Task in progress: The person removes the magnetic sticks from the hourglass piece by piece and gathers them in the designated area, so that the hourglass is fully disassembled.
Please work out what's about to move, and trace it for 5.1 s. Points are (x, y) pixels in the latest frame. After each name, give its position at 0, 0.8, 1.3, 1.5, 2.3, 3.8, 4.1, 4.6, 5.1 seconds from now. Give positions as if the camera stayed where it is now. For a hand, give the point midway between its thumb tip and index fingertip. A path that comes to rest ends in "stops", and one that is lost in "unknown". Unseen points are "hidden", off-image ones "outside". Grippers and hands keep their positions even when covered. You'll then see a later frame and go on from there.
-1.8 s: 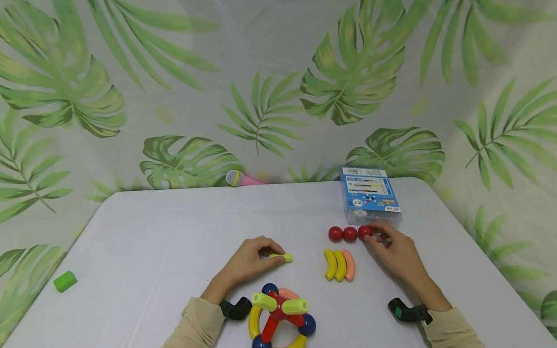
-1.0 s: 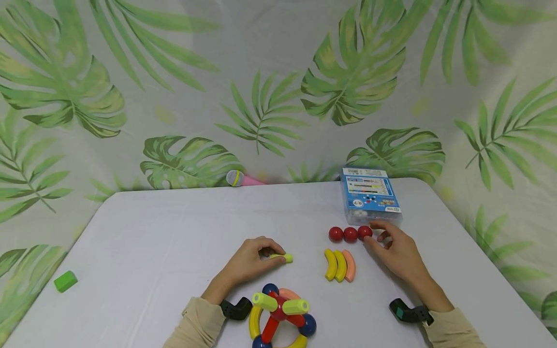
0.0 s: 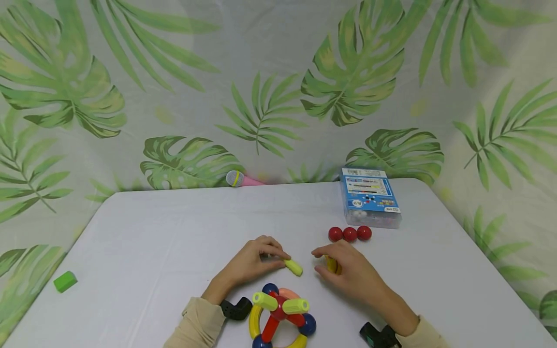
light green magnetic stick: (293, 267) (297, 269) (334, 270) (346, 293) (335, 306) hidden hidden (336, 299) (336, 299)
light green magnetic stick: (296, 305) (296, 305) (295, 305) (283, 302) (277, 300) (292, 287) (293, 291) (331, 286) (355, 280)
light green magnetic stick: (265, 301) (265, 301) (265, 299) (256, 291) (250, 288) (261, 282) (257, 277) stops
red magnetic ball: (279, 307) (279, 307) (278, 306) (268, 301) (264, 297) (275, 288) (271, 281) stops
red magnetic stick: (296, 318) (296, 318) (295, 317) (285, 316) (279, 313) (289, 299) (288, 295) (286, 289) (286, 289)
yellow and pink magnetic ring base with blue balls: (280, 322) (280, 322) (280, 323) (272, 318) (266, 315) (277, 311) (277, 311) (274, 301) (273, 300)
left hand: (290, 260) (277, 267) (272, 294) (269, 288) (266, 285) (281, 288) (281, 287) (277, 281) (276, 280)
right hand: (317, 260) (306, 271) (344, 267) (349, 278) (333, 305) (291, 287) (294, 294) (333, 282) (357, 276)

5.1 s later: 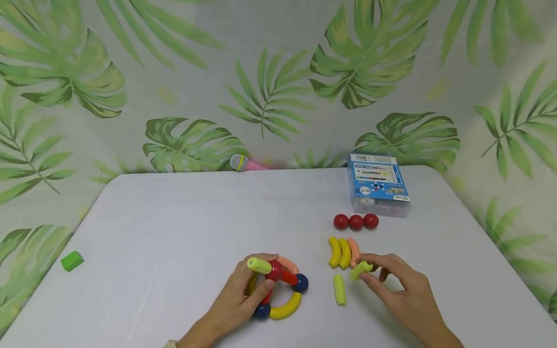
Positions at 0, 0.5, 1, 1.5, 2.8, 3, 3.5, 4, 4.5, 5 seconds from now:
light green magnetic stick: (360, 271) (362, 271) (358, 284) (353, 287) (349, 288) stops
light green magnetic stick: (259, 265) (259, 265) (259, 265) (259, 265) (259, 265) (259, 265) (259, 265) (256, 266) (289, 273) (314, 287)
right hand: (363, 267) (363, 269) (358, 278) (354, 284) (351, 290) (352, 286) (311, 276) (259, 282) (288, 278) (317, 288)

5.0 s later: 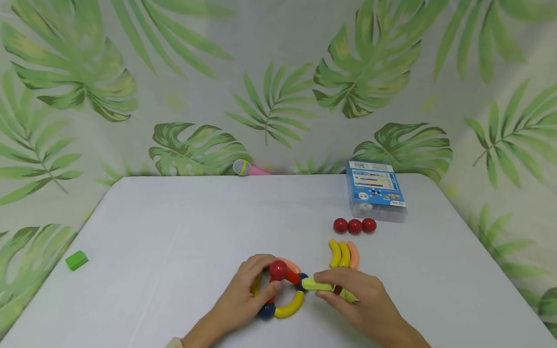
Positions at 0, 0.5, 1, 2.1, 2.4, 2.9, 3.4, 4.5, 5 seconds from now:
light green magnetic stick: (318, 284) (364, 272) (364, 285) stops
red magnetic ball: (278, 270) (278, 270) (278, 270) (278, 270) (278, 270) (278, 270) (284, 283) (288, 283) (285, 290)
yellow and pink magnetic ring base with blue balls: (279, 288) (279, 286) (280, 285) (280, 285) (280, 285) (281, 289) (284, 302) (286, 305) (287, 307)
left hand: (287, 273) (286, 271) (286, 271) (287, 271) (286, 271) (288, 277) (294, 290) (294, 290) (297, 295)
right hand: (319, 286) (363, 267) (362, 279) (356, 288) (356, 283) (312, 273) (280, 285) (286, 284) (286, 290)

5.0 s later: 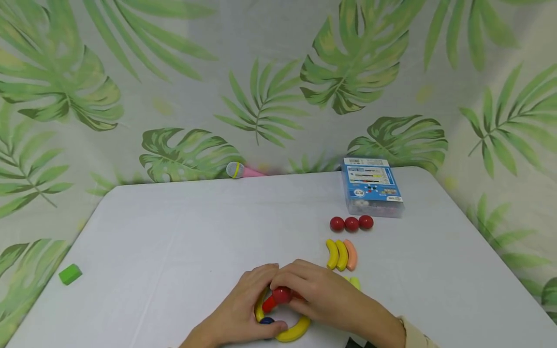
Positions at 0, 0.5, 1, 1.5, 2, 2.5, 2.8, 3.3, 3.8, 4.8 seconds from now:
red magnetic ball: (281, 294) (282, 286) (282, 293) (284, 296) (283, 293) (302, 270) (331, 241) (361, 221) (380, 217) (381, 221)
right hand: (280, 295) (281, 286) (279, 293) (282, 297) (280, 295) (300, 272) (329, 246) (359, 221) (378, 216) (380, 222)

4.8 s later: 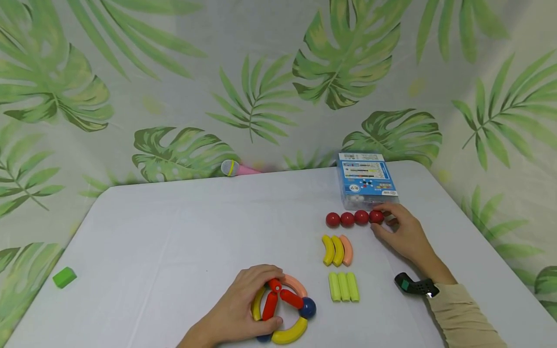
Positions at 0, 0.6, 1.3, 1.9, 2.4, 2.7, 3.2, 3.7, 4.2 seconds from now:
red magnetic stick: (292, 299) (292, 299) (292, 299) (289, 292) (290, 294) (291, 287) (296, 277) (299, 270) (334, 268)
red magnetic stick: (275, 284) (275, 284) (275, 284) (273, 279) (274, 280) (276, 273) (271, 264) stops
yellow and pink magnetic ring base with blue balls: (281, 309) (281, 309) (281, 308) (280, 304) (281, 305) (281, 298) (276, 288) stops
left hand: (288, 295) (288, 295) (288, 293) (286, 287) (287, 292) (285, 287) (276, 275) stops
right hand: (376, 217) (377, 215) (379, 212) (339, 228) (293, 296) (295, 290) (296, 279) (299, 271) (335, 265)

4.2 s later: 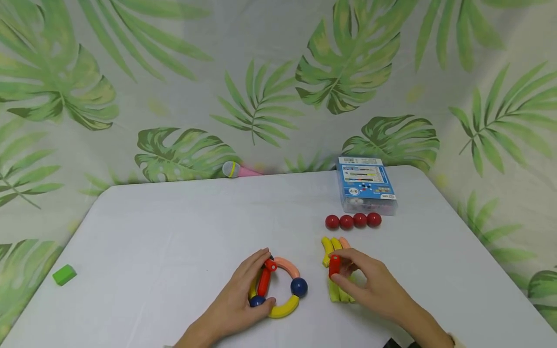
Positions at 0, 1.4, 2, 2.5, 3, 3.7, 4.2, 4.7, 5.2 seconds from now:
red magnetic stick: (334, 268) (364, 282) stops
red magnetic stick: (271, 265) (271, 265) (271, 265) (271, 265) (274, 268) (282, 305) (293, 287) (298, 278) (302, 277)
yellow and pink magnetic ring base with blue balls: (276, 288) hidden (276, 287) (277, 289) (278, 292) (277, 315) stops
right hand: (335, 266) (362, 271) (360, 277) (360, 276) (335, 267) (283, 309) (293, 288) (299, 276) (300, 280)

